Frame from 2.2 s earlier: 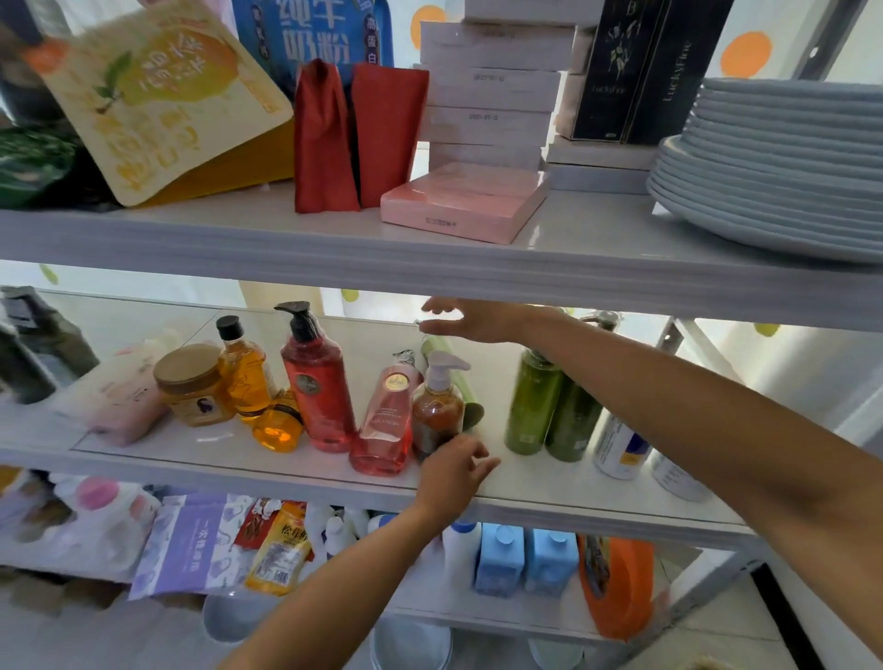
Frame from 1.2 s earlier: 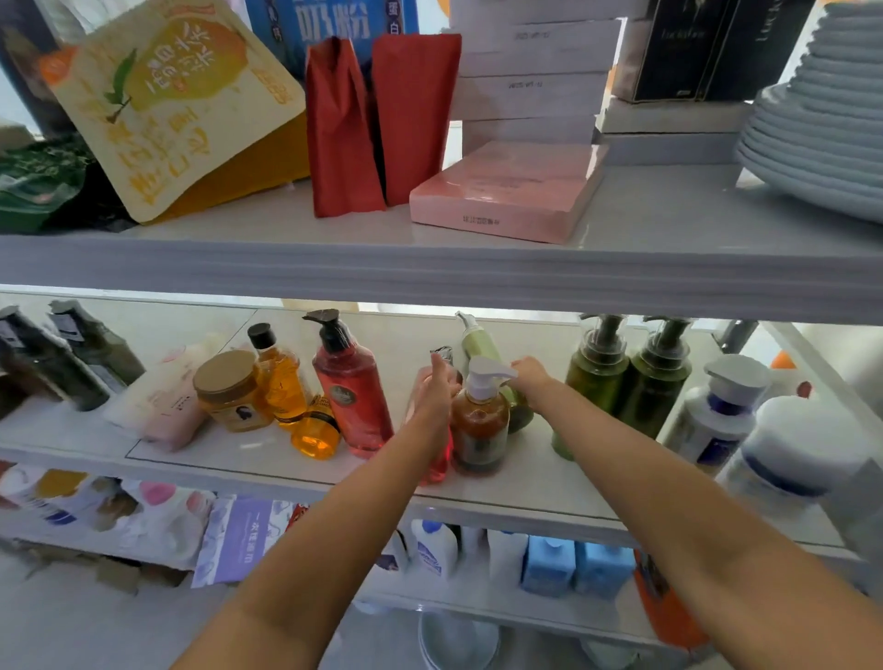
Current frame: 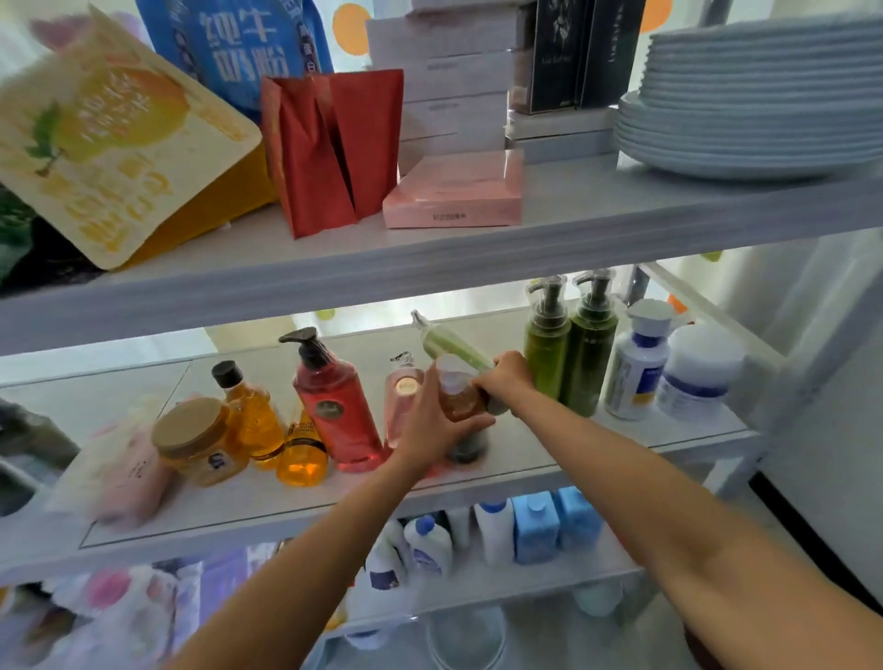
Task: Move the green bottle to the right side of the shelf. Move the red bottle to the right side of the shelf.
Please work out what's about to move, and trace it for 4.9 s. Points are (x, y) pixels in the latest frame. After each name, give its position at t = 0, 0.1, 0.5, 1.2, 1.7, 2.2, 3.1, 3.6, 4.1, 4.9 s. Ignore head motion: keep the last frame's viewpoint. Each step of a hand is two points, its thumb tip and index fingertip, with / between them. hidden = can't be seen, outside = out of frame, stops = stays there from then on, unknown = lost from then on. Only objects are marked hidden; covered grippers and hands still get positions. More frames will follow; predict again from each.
tall olive green pump bottle: (461, 356) (465, 357) (501, 372) (504, 380) (500, 376) (498, 366) (498, 364) (497, 357) stops
red pump bottle: (403, 405) (403, 405) (403, 405) (403, 405) (403, 405) (403, 405) (403, 405) (403, 405) (417, 428) (391, 419)
left hand: (489, 409)/(449, 367) (485, 421)/(446, 375) (490, 398)/(453, 372) (475, 299)/(463, 317) (491, 309)/(472, 300) (508, 299)/(488, 292) (518, 313)/(492, 285) (436, 319)/(435, 321) (408, 449)/(408, 444) (407, 451)/(394, 462)
right hand: (465, 385)/(482, 384) (463, 385)/(483, 383) (500, 387)/(516, 386) (515, 417)/(525, 395) (498, 425)/(525, 392) (505, 435)/(523, 423) (498, 431)/(509, 420) (481, 456)/(498, 421) (428, 465)/(431, 467) (400, 461)/(422, 459)

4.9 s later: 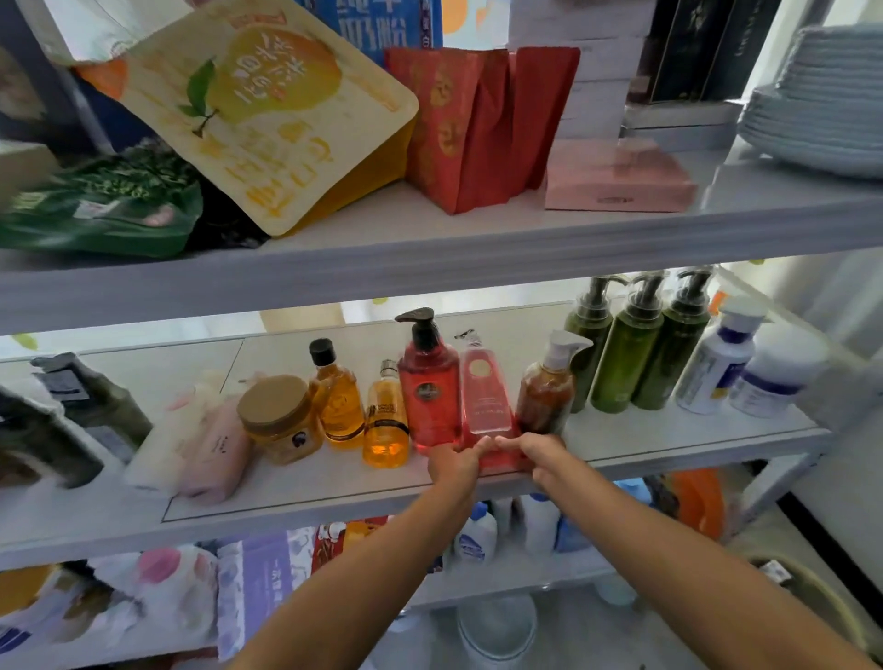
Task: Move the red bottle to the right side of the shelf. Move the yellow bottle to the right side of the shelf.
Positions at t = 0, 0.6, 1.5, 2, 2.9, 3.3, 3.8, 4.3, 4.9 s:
red pump bottle: (486, 403) (490, 389) (493, 392) stops
left hand: (490, 436)/(471, 447) (491, 451)/(485, 441) (485, 443)/(470, 442) (478, 437)/(473, 442) (357, 441)/(346, 447) (373, 431)/(364, 431) (380, 441)/(375, 450) (373, 465)/(370, 439) (376, 459)/(375, 436)
right hand: (486, 445)/(502, 445) (498, 452)/(504, 435) (505, 432)/(506, 439) (506, 427)/(506, 438) (408, 443)/(409, 466) (374, 428)/(413, 452) (366, 443)/(405, 445) (379, 467)/(396, 448) (381, 462)/(404, 450)

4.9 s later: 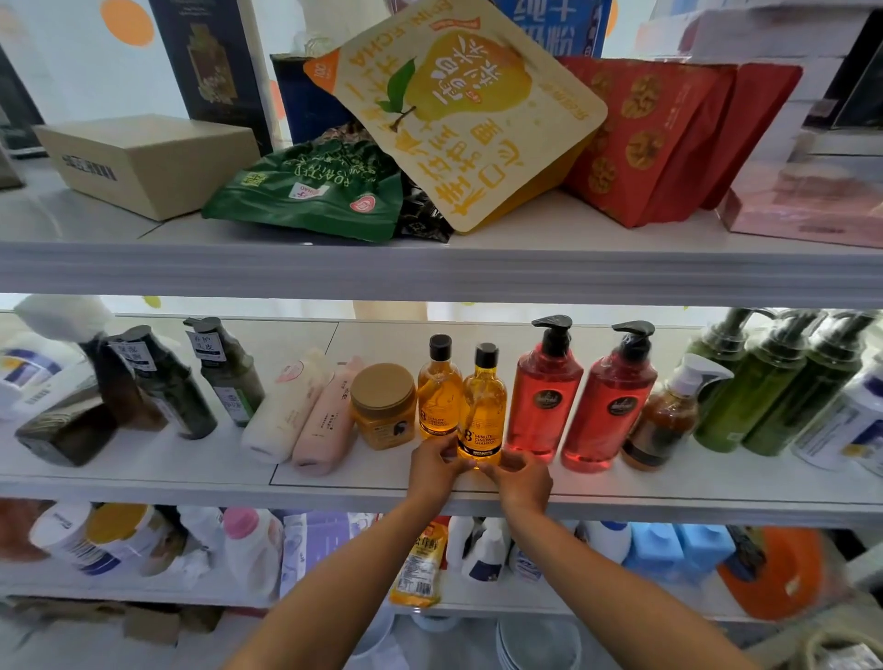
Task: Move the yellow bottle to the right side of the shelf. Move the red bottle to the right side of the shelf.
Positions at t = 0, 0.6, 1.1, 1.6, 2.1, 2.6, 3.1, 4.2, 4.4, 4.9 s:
left hand: (473, 460)/(471, 437) (473, 445)/(464, 445) (469, 437)/(461, 449) (436, 433)/(417, 423) (443, 365)/(433, 345) (457, 367)/(438, 354) (478, 371)/(468, 305) (550, 390)/(554, 353) (554, 380)/(554, 342) (552, 377)/(550, 342)
right hand: (477, 463)/(498, 456) (491, 451)/(494, 454) (493, 437)/(498, 446) (482, 459)/(493, 448) (472, 457)/(496, 441) (477, 455)/(496, 439) (480, 454)/(497, 440) (618, 433)/(584, 434) (611, 417)/(576, 433) (596, 417)/(569, 429)

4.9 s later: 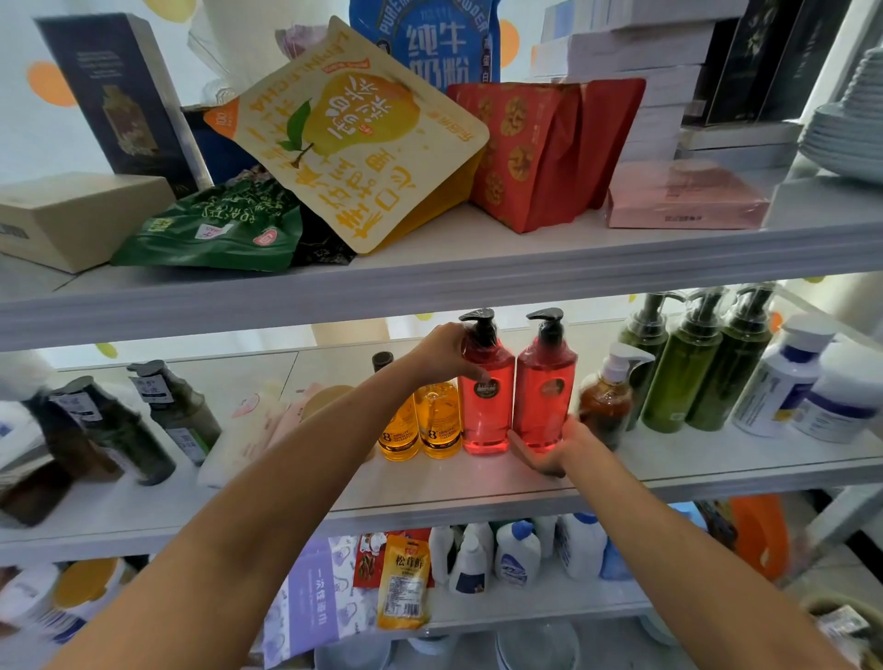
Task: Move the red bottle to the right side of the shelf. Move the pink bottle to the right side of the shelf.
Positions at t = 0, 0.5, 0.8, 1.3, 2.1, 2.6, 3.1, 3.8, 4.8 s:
amber bottle with white pump: (606, 403) (606, 403) (602, 407) (593, 405) (590, 412) stops
pink pump bottle: (290, 416) (290, 416) (290, 416) (290, 416) (290, 416) (290, 416) (269, 443) (245, 441) (271, 414)
left hand: (489, 380)/(487, 346) (489, 383)/(485, 345) (487, 382)/(487, 346) (485, 379)/(472, 335) (325, 425)/(304, 400) (269, 452)/(259, 436) (235, 449)/(209, 463) (233, 453)/(209, 462) (275, 448)/(258, 419)
right hand: (542, 413)/(519, 427) (642, 442)/(596, 464) (605, 413)/(582, 426) (595, 440)/(578, 448) (370, 492)/(377, 460) (293, 486)/(304, 483) (259, 469)/(300, 473) (258, 478)/(281, 473) (294, 467)/(306, 453)

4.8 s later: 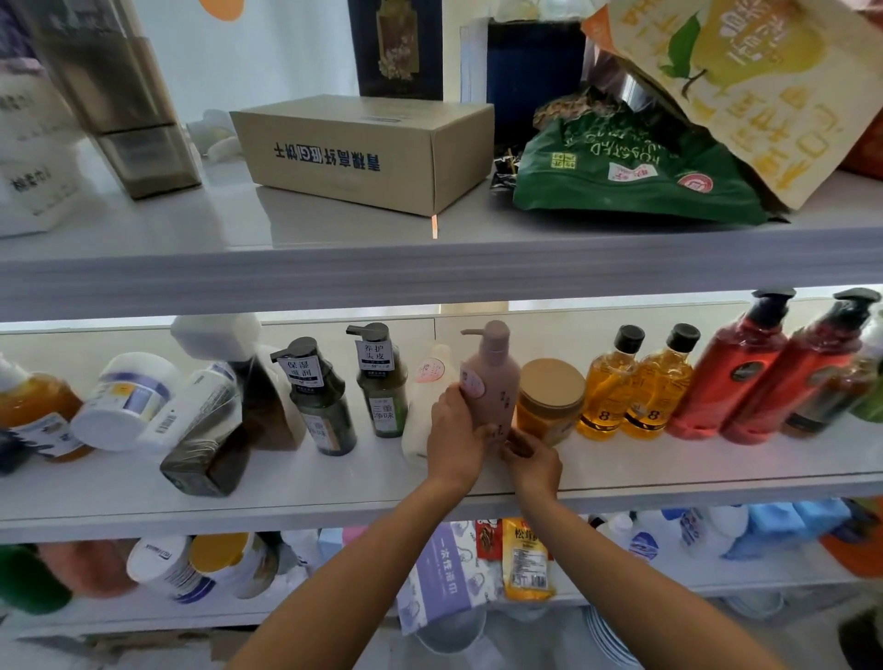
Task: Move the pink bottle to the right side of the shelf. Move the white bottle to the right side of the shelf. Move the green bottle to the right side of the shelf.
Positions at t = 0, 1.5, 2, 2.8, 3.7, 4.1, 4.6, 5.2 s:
white pump bottle with pink sticker: (426, 401) (428, 398) (430, 395) (428, 391) (430, 383) stops
left hand: (488, 423)/(465, 392) (415, 447)/(415, 437) (418, 453)/(409, 419) (417, 438)/(416, 440) (354, 441)/(337, 447) (339, 431)/(309, 423) (345, 417)/(322, 419) (221, 502)/(215, 494)
right hand: (500, 443)/(503, 428) (423, 457)/(438, 435) (422, 456)/(445, 426) (430, 439)/(442, 441) (375, 454)/(395, 420) (363, 439)/(392, 413) (364, 443)/(394, 410) (305, 472)/(307, 466)

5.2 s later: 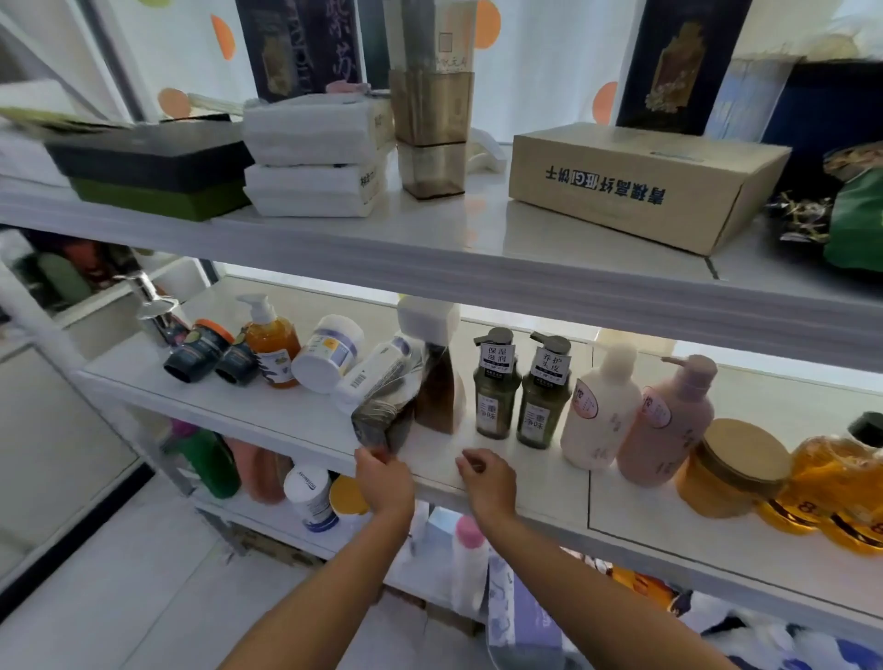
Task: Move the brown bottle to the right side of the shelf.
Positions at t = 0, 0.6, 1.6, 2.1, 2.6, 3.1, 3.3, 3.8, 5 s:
brown bottle with foam-wrapped top: (388, 405) (391, 401) (391, 374) (393, 377) (393, 377) (390, 371) (393, 371) (396, 369) (393, 378)
left hand: (389, 460)/(386, 451) (380, 406)/(378, 421) (383, 415)/(381, 419) (384, 421)/(377, 423) (385, 418)/(371, 418) (395, 387)/(375, 325) (397, 391)/(398, 354) (398, 387)/(397, 350) (391, 402)/(391, 357)
right hand: (461, 458)/(460, 453) (376, 408)/(392, 424) (385, 423)/(410, 406) (387, 432)/(408, 416) (389, 428)/(408, 413) (385, 423)/(401, 417) (386, 419)/(402, 416) (390, 413)/(411, 413) (415, 385)/(449, 403)

